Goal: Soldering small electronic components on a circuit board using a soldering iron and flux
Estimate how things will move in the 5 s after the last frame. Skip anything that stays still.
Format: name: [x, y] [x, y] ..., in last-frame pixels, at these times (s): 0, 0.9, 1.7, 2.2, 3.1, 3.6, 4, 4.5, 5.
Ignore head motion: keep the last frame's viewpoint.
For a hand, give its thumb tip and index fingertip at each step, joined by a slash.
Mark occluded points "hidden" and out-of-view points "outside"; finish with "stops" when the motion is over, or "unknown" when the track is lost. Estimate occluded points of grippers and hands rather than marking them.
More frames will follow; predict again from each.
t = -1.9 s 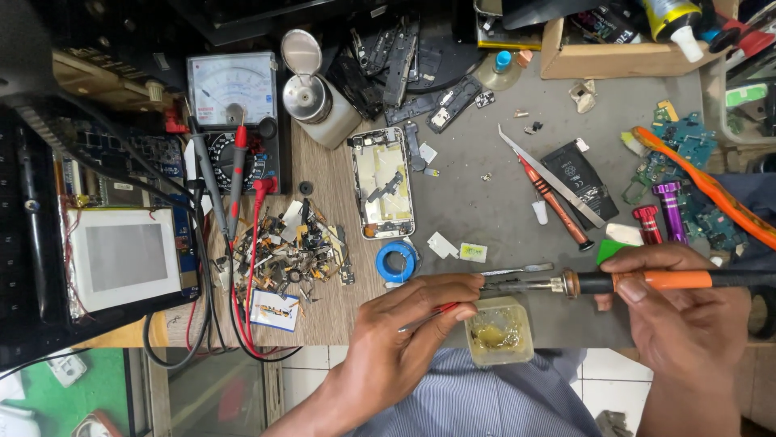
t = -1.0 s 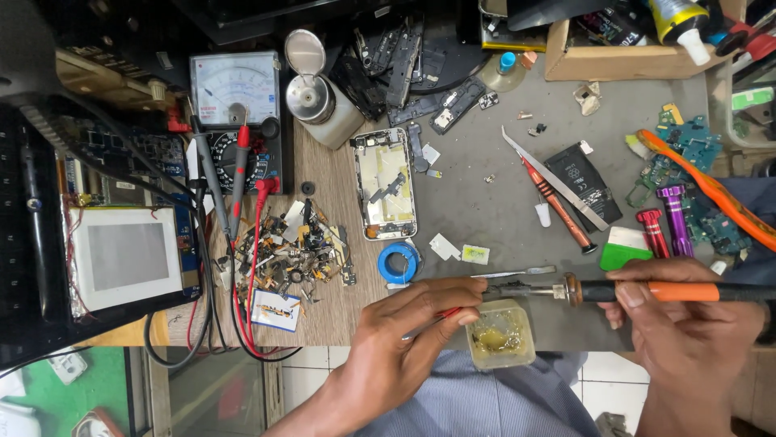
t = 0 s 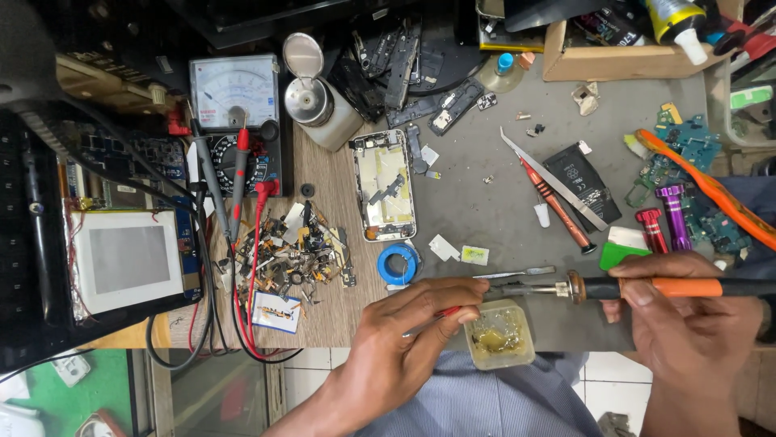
orange and black soldering iron: [649, 288] [644, 283] [649, 292] [649, 293] [648, 293] [674, 288] [676, 289] [672, 290] [666, 292]
small red precision screwdriver: [447, 312] [447, 314] [448, 316] [448, 316] [449, 316] [450, 316] [451, 321] [434, 308] [420, 300]
left hand: [464, 316]/[477, 307] [463, 317]/[476, 308] [464, 323]/[477, 306] [466, 323]/[477, 304] [465, 324]/[478, 306] [466, 325]/[478, 307] [467, 326]/[482, 315] [455, 313]/[468, 294] [439, 305]/[460, 294]
right hand: [631, 280]/[622, 271] [624, 278]/[625, 267] [624, 286]/[627, 275] [622, 284]/[627, 273] [623, 285]/[624, 275] [658, 282]/[650, 269] [659, 283]/[648, 270] [658, 284]/[652, 272] [652, 288]/[643, 273]

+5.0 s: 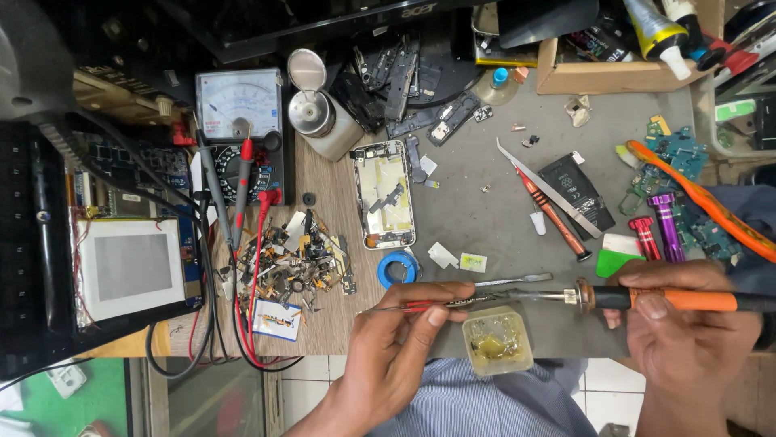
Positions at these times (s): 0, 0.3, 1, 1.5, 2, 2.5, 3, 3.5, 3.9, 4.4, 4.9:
orange and black soldering iron: [660, 299] [655, 303] [646, 301] [641, 302] [641, 302] [640, 303] [645, 304] [641, 318] [641, 319] [639, 316] [641, 325]
small red precision screwdriver: [420, 306] [426, 314] [432, 323] [438, 325] [441, 327] [453, 337] [455, 333] [457, 332] [458, 332] stops
left hand: [437, 310]/[458, 300] [444, 319]/[460, 308] [458, 327]/[467, 309] [463, 330]/[471, 312] [466, 333]/[474, 315] [471, 339]/[482, 319] [467, 336]/[483, 323] [457, 326]/[481, 326] [448, 324]/[481, 327] [458, 327]/[482, 331] [459, 328]/[485, 330]
right hand: [646, 295]/[637, 280] [641, 299]/[631, 288] [627, 295]/[621, 285] [624, 296]/[617, 284] [622, 297]/[616, 285] [619, 299]/[618, 286] [624, 298]/[622, 288] [621, 315]/[614, 295] [619, 318]/[616, 295] [616, 315]/[616, 298] [617, 323]/[617, 308]

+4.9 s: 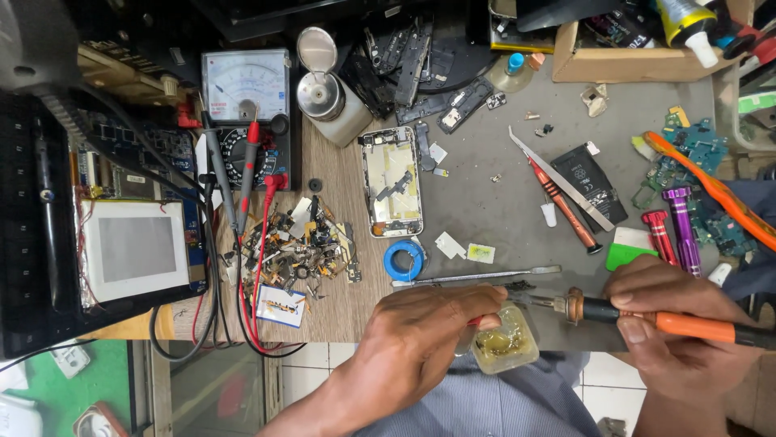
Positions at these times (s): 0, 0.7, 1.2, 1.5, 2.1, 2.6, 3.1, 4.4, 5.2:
orange and black soldering iron: [652, 319] [658, 320] [653, 318] [654, 318] [653, 315] [653, 315] [656, 315] [653, 321] [622, 359]
right hand: [627, 317]/[628, 302] [633, 311]/[639, 299] [628, 309]/[633, 294] [628, 305]/[631, 293] [628, 306]/[627, 289] [628, 307]/[630, 287] [631, 305]/[632, 287] [626, 312]/[631, 302] [596, 344]/[593, 336]

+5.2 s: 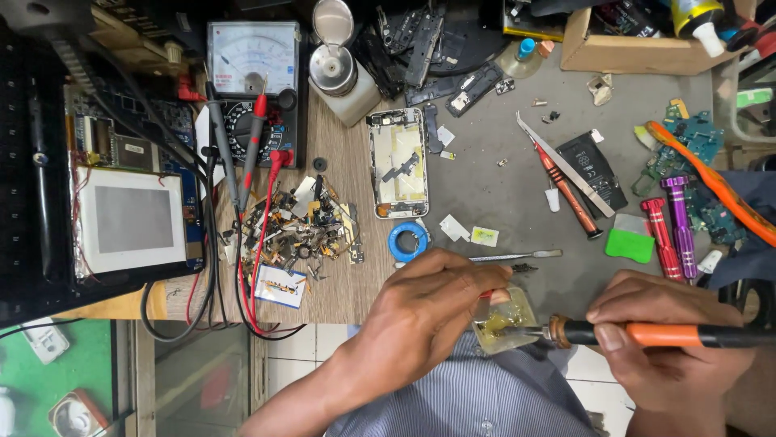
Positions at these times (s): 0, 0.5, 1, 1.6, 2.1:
orange and black soldering iron: [626, 334] [607, 324] [666, 269] [645, 267] [642, 266]
left hand: [480, 294]/[500, 295] [482, 299]/[502, 292] [494, 304]/[504, 277] [506, 304]/[514, 280] [502, 300]/[509, 279]
right hand: [602, 320]/[597, 314] [583, 315]/[580, 309] [661, 257]/[647, 262] [636, 254]/[627, 254] [630, 252]/[622, 250]

